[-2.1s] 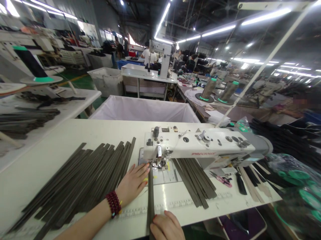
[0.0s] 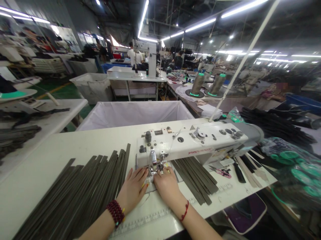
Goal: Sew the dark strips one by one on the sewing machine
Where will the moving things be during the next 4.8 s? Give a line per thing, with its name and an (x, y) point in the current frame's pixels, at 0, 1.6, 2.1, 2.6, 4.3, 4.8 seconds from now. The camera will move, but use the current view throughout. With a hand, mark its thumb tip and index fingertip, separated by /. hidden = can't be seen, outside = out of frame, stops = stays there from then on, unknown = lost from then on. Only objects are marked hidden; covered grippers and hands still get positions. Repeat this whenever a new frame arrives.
dark olive strip: (151, 172) (123, 171) stops
dark olive strip: hidden (154, 215) (153, 205) (154, 203) (150, 173) (136, 163)
left hand: (147, 182)/(149, 172) (145, 198)/(154, 186) (146, 189)/(152, 176) (145, 189)/(151, 177) (146, 183)/(149, 173) unknown

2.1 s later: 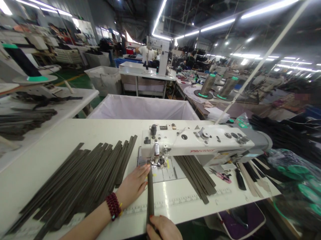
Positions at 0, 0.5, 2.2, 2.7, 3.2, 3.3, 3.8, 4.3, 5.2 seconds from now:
dark olive strip: (150, 197) (152, 195) (150, 167) (139, 155) (127, 143) (122, 146) (137, 201) (148, 198) (151, 193)

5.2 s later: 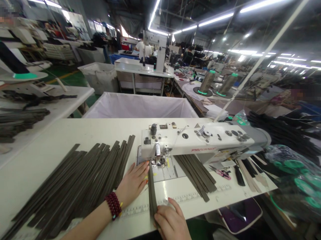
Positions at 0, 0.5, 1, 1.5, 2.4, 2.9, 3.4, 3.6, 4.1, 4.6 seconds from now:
dark olive strip: (152, 192) (151, 176) (151, 169) (151, 165) (140, 156) (130, 155) stops
dark olive strip: hidden hidden hidden hidden (189, 173) (173, 184) (152, 198) (151, 195) (153, 195) (151, 179)
left hand: (145, 178)/(150, 168) (146, 176)/(150, 165) (146, 174)/(150, 165) (146, 174)/(149, 165) (142, 161)/(148, 159) (141, 197)/(152, 185) (145, 182)/(151, 173) (144, 179)/(151, 170) (145, 178)/(150, 168) (145, 174)/(149, 165)
right hand: (159, 219)/(154, 217) (158, 196)/(156, 196) (154, 182)/(154, 183) (154, 171)/(152, 173) (202, 190)/(201, 188) unknown

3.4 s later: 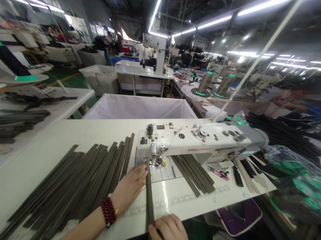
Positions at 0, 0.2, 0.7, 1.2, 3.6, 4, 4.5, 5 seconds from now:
dark olive strip: (149, 198) (148, 195) (150, 195) (149, 179) (139, 204) (149, 195) (149, 196) (150, 180)
left hand: (143, 182)/(149, 173) (142, 179)/(149, 170) (142, 179)/(148, 169) (143, 174)/(147, 165) (142, 187)/(144, 179) (142, 182)/(148, 170) (143, 180)/(148, 170) (144, 176)/(148, 165)
right hand: (155, 225)/(149, 225) (155, 224)/(148, 224) (162, 220)/(155, 219) (156, 196)/(153, 196) (135, 238)/(134, 237) (148, 226)/(144, 226) (159, 221)/(154, 224) (157, 202)/(154, 203)

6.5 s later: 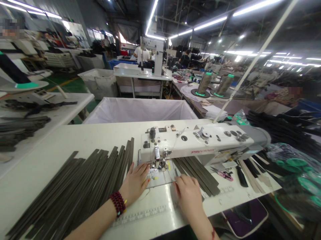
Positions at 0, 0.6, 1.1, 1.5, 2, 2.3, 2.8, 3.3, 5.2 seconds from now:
dark olive strip: (140, 157) (133, 156) stops
dark olive strip: (186, 174) (181, 197) (152, 208) (152, 200) (154, 197) (153, 187) (152, 176) (151, 170) (150, 202)
left hand: (147, 179)/(150, 169) (135, 177)/(141, 170) (142, 194)/(151, 184) (144, 186)/(151, 176) (146, 183)/(151, 173) (146, 180)/(150, 170) (147, 178)/(150, 170) (146, 178)/(150, 170) (142, 186)/(145, 181)
right hand: (177, 182)/(175, 182) (202, 227)/(192, 211) unknown

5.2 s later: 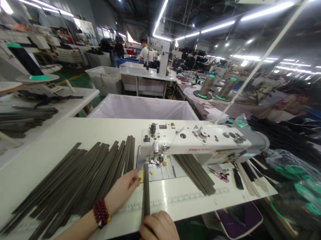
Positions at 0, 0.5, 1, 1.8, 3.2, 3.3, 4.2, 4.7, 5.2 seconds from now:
dark olive strip: (146, 193) (149, 192) (151, 191) (150, 173) (139, 152) (140, 152) (125, 167) hidden hidden
bunch of dark olive strips: (83, 181) (83, 181) (83, 181) (83, 181) (83, 181) (83, 181) (85, 180) (92, 187) (96, 173)
left hand: (140, 178)/(143, 175) (143, 176)/(149, 168) (144, 176)/(149, 167) (144, 173)/(148, 165) (144, 158)/(148, 157) (146, 156)/(151, 153) (70, 164)/(68, 168) (99, 160)/(102, 156) (97, 162)/(101, 159)
right hand: (142, 232)/(142, 226) (147, 215)/(145, 212) (161, 216)/(156, 216) (155, 184)/(153, 185) (157, 200)/(152, 196) (157, 200)/(152, 197) (121, 160)/(127, 154) (94, 164)/(98, 160) (94, 170)/(101, 162)

